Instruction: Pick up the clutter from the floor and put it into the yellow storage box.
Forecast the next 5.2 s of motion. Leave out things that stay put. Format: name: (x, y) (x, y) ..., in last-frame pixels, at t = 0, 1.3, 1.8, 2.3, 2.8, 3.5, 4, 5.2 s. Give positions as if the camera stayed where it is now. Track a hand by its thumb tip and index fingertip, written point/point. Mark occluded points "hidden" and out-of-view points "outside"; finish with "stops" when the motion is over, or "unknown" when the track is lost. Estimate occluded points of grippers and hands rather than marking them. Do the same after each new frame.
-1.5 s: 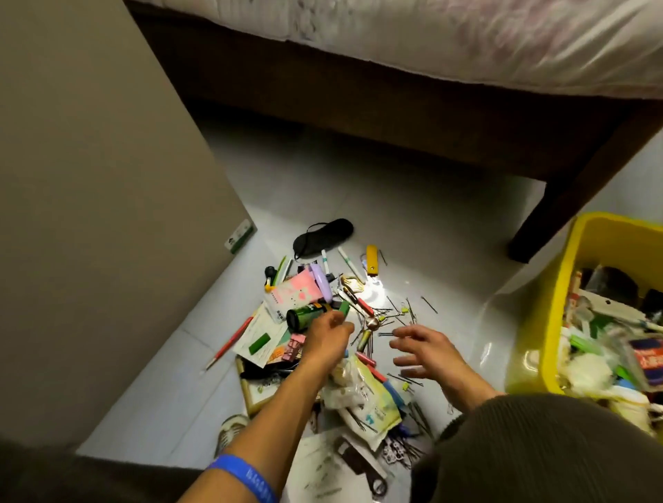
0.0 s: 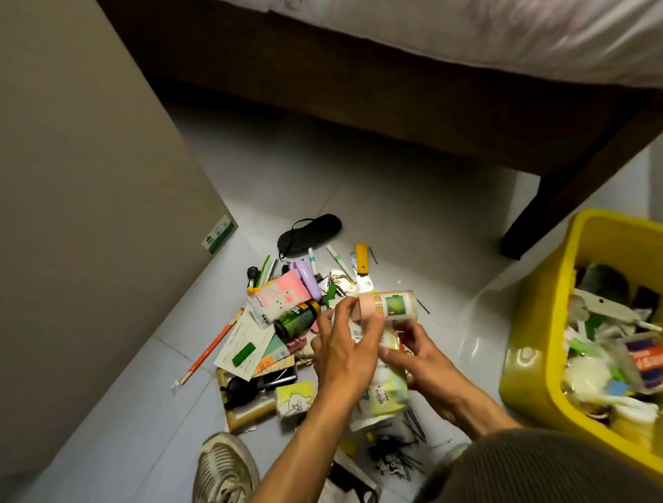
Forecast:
baby wipes pack: (381, 389) (609, 362) stops
white printed paper sheets: outside outside outside (341, 476) (362, 458) (441, 361) (608, 310) (616, 297)
bunch of purple pen and hair clips: (392, 456) (392, 456) (392, 456) hidden hidden hidden hidden (367, 415)
left hand: (378, 315)/(359, 295) (459, 332)/(450, 317) (350, 495)/(348, 418) (347, 457)/(345, 404) (365, 421)/(368, 405) (475, 343)/(489, 305) (566, 310)/(533, 286) (368, 441)/(355, 454)
right hand: (379, 348)/(386, 319) (516, 372)/(512, 352) (392, 472)/(388, 412) (380, 439)/(380, 401) (377, 424)/(384, 401) (540, 357)/(545, 333) outside (388, 439)/(377, 426)

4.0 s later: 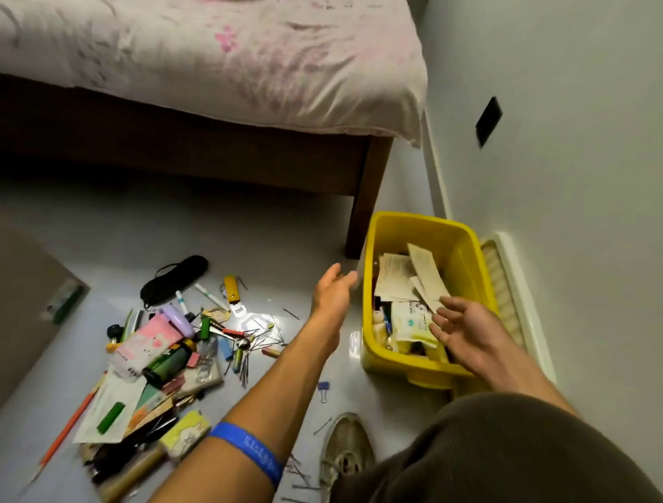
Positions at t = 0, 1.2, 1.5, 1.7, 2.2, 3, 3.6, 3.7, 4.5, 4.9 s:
white printed paper sheets: (412, 276) (424, 268) stops
bunch of purple pen and hair clips: hidden (246, 418) (245, 407) (245, 407) (245, 407) (255, 392) (302, 300) (338, 284) hidden hidden
left hand: (353, 277)/(340, 268) (260, 446)/(250, 464) (262, 470)/(258, 472) (270, 462)/(267, 446) (245, 425)/(234, 390) (261, 409)/(265, 398) (305, 307)/(313, 303) (346, 288)/(354, 284) (283, 340)/(285, 317) (212, 359)/(202, 339)
right hand: (438, 303)/(430, 293) (277, 435)/(265, 428) (299, 465)/(298, 477) (291, 496)/(283, 501) (319, 407)/(322, 382) (265, 408)/(266, 400) (309, 310)/(304, 305) (350, 294)/(346, 284) (331, 327)/(322, 313) (274, 352)/(290, 321)

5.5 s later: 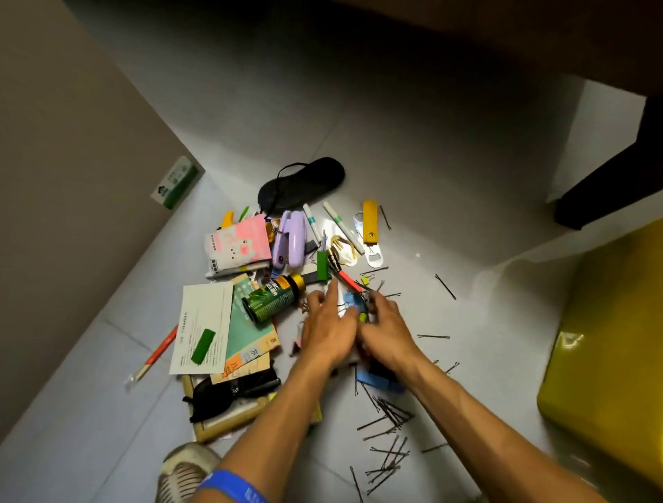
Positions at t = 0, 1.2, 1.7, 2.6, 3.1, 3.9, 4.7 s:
clear plastic packet with small items: (347, 327) outside outside hidden hidden hidden hidden
green bottle with yellow cap: (272, 297) (272, 297) (272, 297) (272, 297) (264, 314) (325, 360) outside
stack of white and teal cards: (220, 328) (220, 328) (220, 328) (220, 328) (231, 323) (296, 297) outside
left hand: (357, 306)/(342, 279) outside outside (253, 329)/(240, 312) (225, 306)/(204, 306) (293, 273)/(289, 277) outside
right hand: (353, 320)/(359, 292) outside outside (346, 327)/(348, 304) (244, 285)/(265, 264) (302, 275)/(299, 280) outside

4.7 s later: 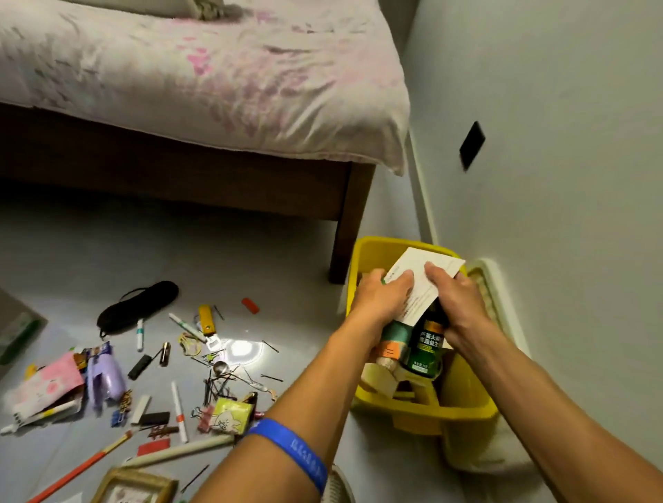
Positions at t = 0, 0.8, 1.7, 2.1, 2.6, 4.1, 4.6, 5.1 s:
stack of white and teal cards: (412, 296) (402, 350) stops
pink and white tissue packet: (43, 386) (43, 386) (79, 377) (145, 360) (157, 350) (363, 311) stops
yellow utility tool: (206, 319) (206, 319) (199, 313) (191, 316) (177, 322) (391, 319) hidden hidden
lilac stapler: (105, 376) (105, 376) (105, 376) (105, 376) (105, 376) (105, 376) (105, 376) (186, 389)
yellow rabbit tissue pack: (231, 416) (231, 416) (231, 416) (231, 416) (231, 416) (231, 416) (231, 416) (202, 423)
white marker with green band: (187, 327) (187, 327) (187, 327) (134, 341) (143, 341) stops
small wooden picture frame: (135, 488) (135, 488) (135, 488) (135, 488) (135, 488) (135, 488) (146, 502) outside
left hand: (409, 271)/(395, 274) (233, 333)/(223, 320) (99, 357)/(60, 360) (133, 347)/(115, 344) (138, 344)/(129, 342) (206, 336)/(197, 318) (127, 440)/(85, 457) (184, 393)/(182, 388)
right hand: (424, 268)/(419, 270) (252, 321)/(261, 304) (181, 320)/(201, 313) (146, 344)/(153, 341) (160, 339)/(159, 338) (250, 309)/(255, 309) (240, 385)/(270, 367) (190, 399)/(191, 388)

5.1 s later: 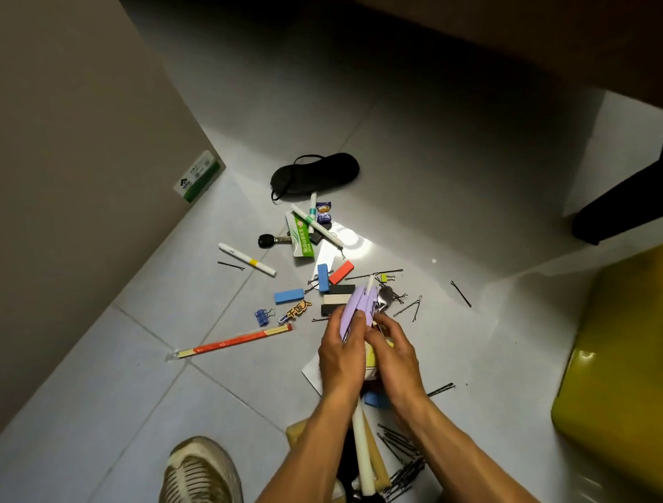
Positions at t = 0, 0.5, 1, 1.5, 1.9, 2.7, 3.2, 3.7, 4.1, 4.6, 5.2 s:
lilac stapler: (358, 309) (388, 244) outside outside stops
yellow rabbit tissue pack: (370, 358) (417, 332) outside outside outside stops
black eye mask: (315, 174) (315, 174) (315, 174) (315, 174) (315, 174) (299, 184) (329, 241) (350, 265) (346, 262) (345, 261) (373, 311)
green and white sachet: (300, 234) (300, 234) (300, 234) (300, 234) (300, 234) (300, 234) (292, 256) (319, 268) (347, 250) (346, 243) (382, 315)
long red wrapped pencil: (234, 341) (234, 341) (234, 341) (234, 341) (234, 341) (234, 341) (315, 318) (334, 343) (351, 357) (371, 375) (393, 337)
white marker with yellow band: (247, 259) (247, 259) (247, 259) (247, 259) (247, 259) (247, 259) (247, 259) (296, 286) (319, 297) (348, 311) hidden
left hand: (357, 315)/(350, 303) (400, 266)/(387, 240) outside outside outside/(625, 282) (237, 226)/(201, 205) (269, 285)/(248, 284) (303, 276)/(285, 260) (320, 292)/(321, 285) (346, 254)/(324, 228) (381, 334)/(373, 308)
right hand: (366, 327)/(365, 312) (412, 289)/(409, 271) outside outside outside (314, 199)/(305, 162) (321, 264)/(333, 251) (352, 280)/(380, 265) (337, 286)/(349, 278) (444, 413)/(473, 446) (379, 318)/(378, 321)

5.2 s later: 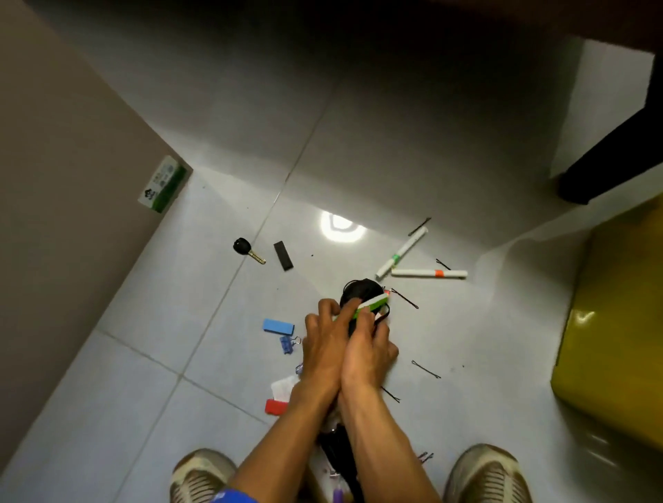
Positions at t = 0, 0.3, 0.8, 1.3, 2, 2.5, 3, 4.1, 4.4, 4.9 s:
black eye mask: (363, 301) (369, 300) (495, 253) outside outside stops
green and white sachet: (371, 305) (367, 303) (560, 280) outside hidden hidden hidden hidden hidden hidden
long red wrapped pencil: (385, 326) (394, 303) (630, 291) outside hidden hidden hidden hidden hidden hidden
white marker with green band: (401, 252) (401, 252) (401, 252) (401, 252) (401, 252) (401, 252) (312, 55) (332, 248) (364, 282) (412, 226)
white marker with orange band: (429, 274) (429, 274) (429, 274) (429, 274) (429, 274) (429, 274) (429, 274) (429, 274) (429, 274) (402, 234)
key with black head: (248, 250) (248, 250) (248, 250) (248, 250) (248, 250) (248, 250) (248, 250) (294, 306) (307, 322) (308, 322)
left hand: (371, 325)/(361, 299) (370, 309)/(370, 298) (600, 301)/(585, 282) outside (312, 174)/(279, 132) (291, 183)/(252, 139) (295, 184)/(255, 130) (269, 249)/(261, 231) (303, 327)/(299, 307) (301, 322)/(293, 292)
right hand: (368, 309)/(368, 311) (378, 315)/(370, 305) (592, 301)/(560, 290) outside (350, 152)/(382, 124) (298, 135)/(299, 94) (302, 79)/(299, 55) (335, 247)/(330, 240) (370, 291)/(369, 283) (421, 242)/(408, 233)

